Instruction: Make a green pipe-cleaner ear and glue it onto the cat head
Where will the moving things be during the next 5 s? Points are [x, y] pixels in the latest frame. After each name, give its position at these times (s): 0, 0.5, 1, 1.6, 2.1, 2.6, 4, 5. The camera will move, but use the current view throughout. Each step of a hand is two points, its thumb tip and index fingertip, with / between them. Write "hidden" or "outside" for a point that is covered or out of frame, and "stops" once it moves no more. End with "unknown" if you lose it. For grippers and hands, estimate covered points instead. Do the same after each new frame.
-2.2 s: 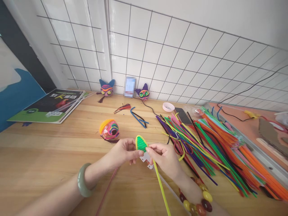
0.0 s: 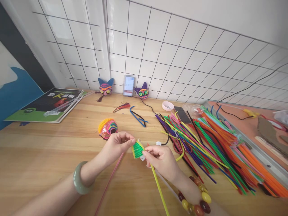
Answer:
green pipe-cleaner ear with yellow edge: [138, 150] [138, 149] [134, 160] [134, 162] [135, 158] [137, 155] [141, 153] [136, 146]
straight yellow pipe cleaner: [160, 189] [161, 190] [162, 193] [169, 192] [152, 159] [152, 157] [145, 146] [141, 173]
left hand: [137, 141]/[135, 143] [137, 139]/[138, 133] [141, 159]/[144, 158] [138, 156]/[140, 159] [138, 149]/[139, 152] [140, 147]/[139, 149] [141, 147]/[139, 151] [135, 140]/[133, 142]
right hand: [144, 153]/[141, 156] [144, 153]/[142, 158] [142, 161]/[143, 170] [142, 161]/[140, 166] [145, 154]/[145, 162] [147, 150]/[143, 153] [147, 148]/[146, 155] [143, 150]/[142, 159]

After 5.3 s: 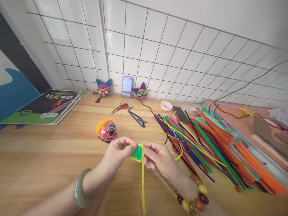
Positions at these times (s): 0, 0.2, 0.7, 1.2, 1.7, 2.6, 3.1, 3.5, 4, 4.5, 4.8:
green pipe-cleaner ear with yellow edge: [137, 152] [138, 155] [139, 157] [139, 154] [137, 154] [137, 156] [137, 156] [141, 142] stops
straight yellow pipe cleaner: [143, 183] [142, 186] [150, 184] [138, 183] [138, 186] [133, 189] [124, 191] [120, 174] [111, 178] [112, 173] [111, 174]
left hand: [137, 144]/[135, 147] [138, 146]/[136, 149] [140, 148]/[137, 150] [139, 147]/[137, 149] [138, 145]/[137, 148] [139, 145]/[137, 149] [141, 148]/[139, 149] [145, 154]/[144, 150] [142, 151]/[141, 155] [141, 149]/[141, 150] [141, 149]/[139, 153]
right hand: [143, 147]/[142, 155] [144, 149]/[144, 154] [145, 152]/[146, 153] [146, 149]/[145, 149] [144, 151]/[142, 145] [143, 155]/[141, 149] [141, 156]/[141, 151] [147, 145]/[149, 140] [146, 146]/[148, 136] stops

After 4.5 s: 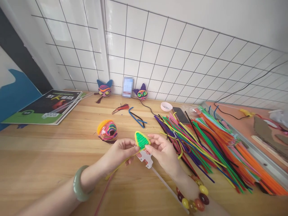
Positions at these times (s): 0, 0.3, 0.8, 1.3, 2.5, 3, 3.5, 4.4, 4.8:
green pipe-cleaner ear with yellow edge: [142, 140] [141, 142] [140, 142] [140, 144] [140, 141] [140, 143] [141, 144] [142, 145] [140, 148]
left hand: [141, 149]/[141, 150] [141, 149]/[139, 153] [141, 149]/[139, 153] [142, 151]/[138, 154] [141, 149]/[139, 151] [141, 151]/[139, 153] [143, 153]/[139, 154] [144, 154]/[143, 156] [144, 155]/[147, 154]
right hand: [146, 146]/[148, 136] [146, 147]/[146, 137] [145, 148]/[145, 139] [145, 145]/[142, 142] [148, 145]/[144, 143] [147, 146]/[145, 153] [146, 146]/[145, 153] [145, 148]/[145, 154] [144, 151]/[144, 157]

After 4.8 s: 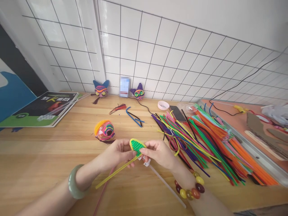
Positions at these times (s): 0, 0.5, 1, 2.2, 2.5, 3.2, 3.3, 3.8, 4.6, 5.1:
green pipe-cleaner ear with yellow edge: [137, 146] [134, 152] [132, 160] [115, 132] [116, 133] [118, 134] [117, 133] [118, 134] stops
straight yellow pipe cleaner: [115, 173] [118, 183] [118, 198] [121, 168] [120, 170] [123, 169] [123, 169] [122, 171] stops
bunch of mixed-colour pipe cleaners: [185, 136] [185, 136] [185, 136] [185, 136] [179, 130] [182, 136] [182, 135] [185, 136] [182, 137] [180, 137]
left hand: [141, 153]/[144, 153] [139, 161]/[140, 151] [138, 171]/[142, 155] [124, 136]/[124, 128] [125, 138]/[125, 129] [126, 140]/[127, 131] stops
right hand: [141, 150]/[141, 156] [138, 157]/[140, 164] [136, 165]/[138, 171] [165, 136]/[158, 133] [179, 135]/[175, 133] [184, 141]/[180, 137] [188, 136]/[183, 134] [191, 124]/[186, 121] [181, 117]/[177, 114] [177, 149]/[174, 139]

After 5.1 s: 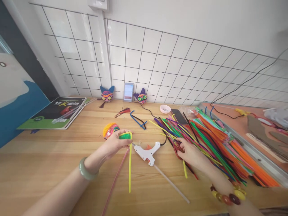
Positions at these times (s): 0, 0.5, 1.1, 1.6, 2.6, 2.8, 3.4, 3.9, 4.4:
green pipe-cleaner ear with yellow edge: [126, 136] [125, 136] [127, 139] [131, 145] [131, 144] [131, 144] [131, 144] [130, 143] [125, 135]
straight yellow pipe cleaner: [130, 169] [130, 168] [130, 174] [127, 185] [129, 183] [127, 183] [129, 185] [128, 185] [120, 182]
red-handled scissors: [178, 146] [190, 134] [153, 163] [147, 161] [146, 162] [146, 162] [146, 162] [144, 162] [142, 156]
left hand: [133, 141]/[134, 134] [134, 141]/[133, 134] [135, 144]/[136, 135] [138, 154]/[141, 142] [139, 152]/[140, 141] [139, 152]/[140, 141] [139, 151]/[140, 141] [138, 151]/[139, 141] [132, 140]/[133, 132]
right hand: [179, 150]/[176, 140] [184, 137]/[182, 131] [152, 172]/[153, 168] [148, 175]/[159, 168] [146, 172]/[157, 166] [145, 171]/[156, 165] [146, 170]/[158, 165] [145, 167]/[156, 166] [145, 164]/[149, 160]

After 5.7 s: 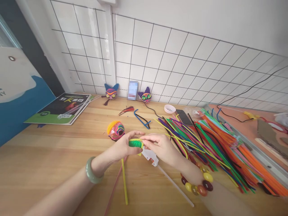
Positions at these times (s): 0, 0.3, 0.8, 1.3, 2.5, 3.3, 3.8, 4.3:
green pipe-cleaner ear with yellow edge: [136, 143] [136, 144] [134, 144] [134, 144] [140, 133] stops
left hand: [143, 151]/[145, 135] [142, 151]/[145, 133] [142, 151]/[143, 132] [143, 152]/[144, 130] [143, 142]/[143, 145] [141, 142]/[139, 144] [142, 143]/[139, 147] [142, 140]/[141, 144]
right hand: [145, 142]/[138, 140] [145, 144]/[139, 142] [142, 145]/[137, 144] [140, 145]/[139, 145] [147, 135]/[146, 133] [149, 132]/[145, 133] [144, 136]/[146, 146] [144, 135]/[145, 144]

